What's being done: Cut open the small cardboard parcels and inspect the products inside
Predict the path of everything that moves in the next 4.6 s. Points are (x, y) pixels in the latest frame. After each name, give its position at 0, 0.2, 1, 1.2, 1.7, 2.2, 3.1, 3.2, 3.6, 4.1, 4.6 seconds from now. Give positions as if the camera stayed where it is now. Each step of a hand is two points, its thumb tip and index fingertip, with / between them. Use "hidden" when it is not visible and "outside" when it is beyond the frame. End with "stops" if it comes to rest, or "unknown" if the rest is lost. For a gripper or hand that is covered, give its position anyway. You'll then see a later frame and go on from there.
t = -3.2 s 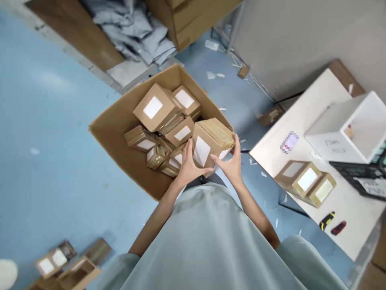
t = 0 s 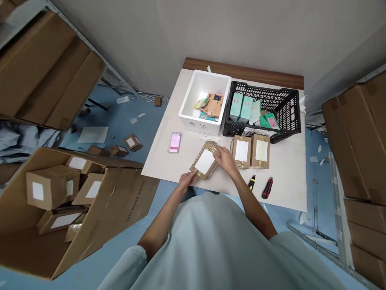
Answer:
small taped cardboard parcel: (206, 160) (200, 164) (204, 170) (203, 172) (204, 169) (203, 175) (204, 175) (203, 174) (201, 171) (205, 173) (213, 174)
left hand: (199, 168)/(198, 173) (187, 165)/(186, 165) (186, 177)/(189, 169) (186, 177)/(189, 170) (186, 179)/(188, 173) (187, 174)/(187, 172) (190, 185)/(191, 180) (189, 182)/(190, 178) (187, 172)/(187, 172) (187, 178)/(189, 180) (202, 187)/(205, 188)
right hand: (214, 154)/(213, 147) (212, 170)/(213, 163) (210, 181)/(216, 178) (212, 181)/(218, 177) unknown

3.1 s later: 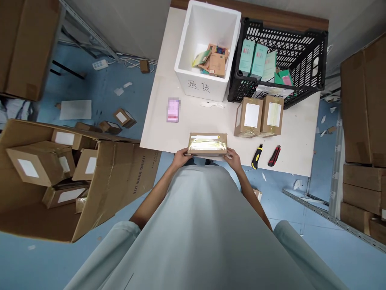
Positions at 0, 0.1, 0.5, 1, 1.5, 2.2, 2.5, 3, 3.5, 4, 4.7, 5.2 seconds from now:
small taped cardboard parcel: (207, 144) (207, 143) (205, 141) (209, 142) (218, 142) (198, 139) (189, 139) (204, 140) (206, 139) (204, 138) (202, 138) (205, 140)
small taped cardboard parcel: (249, 117) (249, 117) (249, 117) (249, 117) (249, 117) (249, 117) (249, 117) (249, 117) (249, 117) (249, 117) (241, 113) (240, 111)
small taped cardboard parcel: (272, 115) (272, 115) (272, 115) (272, 115) (272, 115) (272, 115) (272, 115) (272, 115) (272, 115) (272, 115) (263, 110) (262, 111)
left hand: (194, 155)/(194, 150) (192, 151)/(193, 148) (190, 141)/(189, 142) (191, 146)/(192, 150) (209, 154)/(212, 155) (183, 147)/(181, 144) (175, 148)/(175, 147) (192, 147)/(190, 151) (188, 137)/(188, 138) (193, 132)/(191, 120) (234, 128)/(236, 121) (199, 124)/(197, 117)
right hand: (222, 154)/(222, 149) (222, 151)/(222, 147) (219, 140)/(219, 144) (224, 150)/(224, 152) (233, 148)/(231, 152) (207, 152)/(208, 149) (189, 158)/(187, 149) (219, 152)/(218, 147) (222, 140)/(222, 140) (232, 132)/(234, 131) (255, 121)/(265, 122) (254, 152)/(261, 152)

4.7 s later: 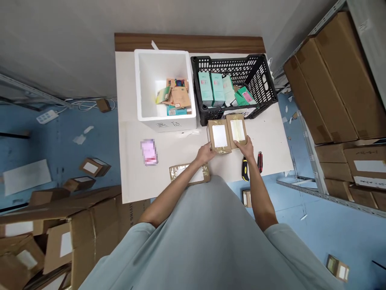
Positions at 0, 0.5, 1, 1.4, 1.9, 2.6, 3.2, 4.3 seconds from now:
small taped cardboard parcel: (189, 173) (194, 174) (196, 172) (197, 174) (196, 174) (194, 173) (200, 172) (186, 177)
yellow and black utility knife: (245, 169) (245, 167) (228, 172) (197, 177) (185, 181) (183, 180) (220, 170) (208, 181)
left hand: (217, 153)/(217, 145) (182, 163)/(178, 155) (180, 180)/(174, 171) (183, 182)/(181, 174) (183, 182)/(182, 173) (184, 180)/(183, 172) (184, 181)/(183, 173) (167, 185)/(165, 179)
right hand: (234, 140)/(243, 136) (242, 165)/(249, 163) (225, 168)/(225, 166) (197, 178)/(195, 172) (188, 181)/(188, 175) (188, 179)/(189, 175) (224, 170)/(224, 166) (206, 175)/(206, 171)

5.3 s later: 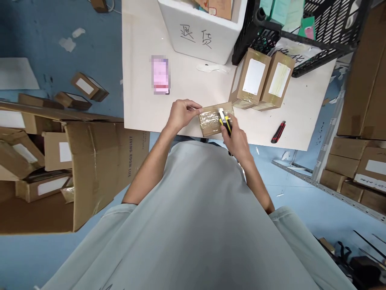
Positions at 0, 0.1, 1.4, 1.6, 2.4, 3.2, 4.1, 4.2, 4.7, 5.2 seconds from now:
yellow and black utility knife: (226, 123) (215, 129) (225, 131) (241, 125) (238, 121) (246, 128) (242, 127) (244, 128) (213, 119) (210, 117)
left hand: (205, 109)/(201, 109) (205, 109)/(201, 109) (200, 109)/(199, 105) (210, 112)/(211, 105) (230, 123)/(232, 112) (220, 126)/(226, 115) (199, 125)/(197, 118) (203, 124)/(200, 117) stops
right hand: (221, 126)/(226, 112) (212, 130)/(213, 116) (222, 134)/(223, 124) (237, 123)/(236, 121) (236, 122)/(241, 112) (243, 131)/(244, 128) (238, 124)/(237, 125) (242, 126)/(240, 126) (214, 124)/(214, 119) (212, 122)/(210, 116)

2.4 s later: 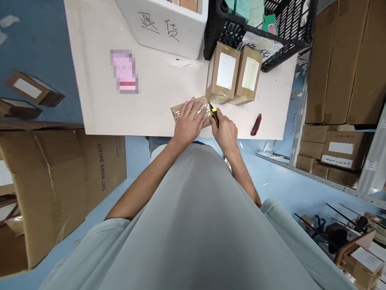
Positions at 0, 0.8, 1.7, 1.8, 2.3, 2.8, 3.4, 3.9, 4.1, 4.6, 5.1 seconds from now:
small taped cardboard parcel: (192, 114) (188, 116) (193, 116) (196, 116) (198, 117) (198, 116) (204, 121) (209, 125) (209, 125) (194, 118) (196, 121)
yellow and black utility knife: (215, 116) (223, 122) (220, 122) (222, 123) (190, 117) (186, 114) (197, 117) (234, 130) (238, 132) (229, 134) (219, 119)
left hand: (207, 119)/(209, 108) (197, 122)/(203, 111) (174, 124)/(172, 116) (179, 122)/(176, 115) (178, 121)/(177, 114) (178, 121)/(177, 114) (183, 124)/(185, 116) (187, 124)/(191, 118) (188, 125)/(191, 119) (166, 119)/(169, 112) (179, 128)/(178, 117)
right hand: (212, 118)/(217, 107) (220, 125)/(222, 123) (216, 119)/(215, 121) (219, 121)/(219, 121) (190, 122)/(190, 116) (188, 119)/(187, 114) (202, 119)/(197, 119) (234, 133)/(234, 129) (238, 135)/(237, 133) (224, 129)/(227, 134) (212, 121)/(215, 120)

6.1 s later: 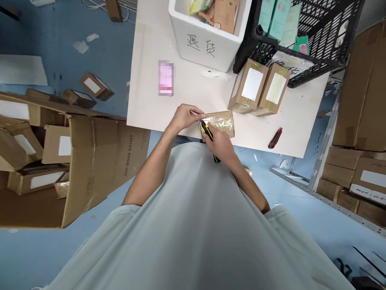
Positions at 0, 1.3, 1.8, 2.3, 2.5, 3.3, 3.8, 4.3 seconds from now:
small taped cardboard parcel: (217, 125) (218, 129) (216, 128) (216, 117) stops
yellow and black utility knife: (207, 132) (243, 134) (234, 136) (234, 123) (235, 123) (239, 124) (233, 117) (235, 138)
left hand: (208, 116)/(204, 115) (202, 125)/(202, 117) (201, 129)/(202, 117) (200, 119)/(201, 105) (199, 118)/(202, 107) (228, 126)/(233, 119) stops
right hand: (204, 133)/(206, 122) (237, 136)/(239, 131) (230, 136)/(233, 132) (230, 124)/(234, 118) (231, 125)/(235, 119) (237, 125)/(240, 118) (233, 124)/(237, 114) (235, 141)/(239, 134)

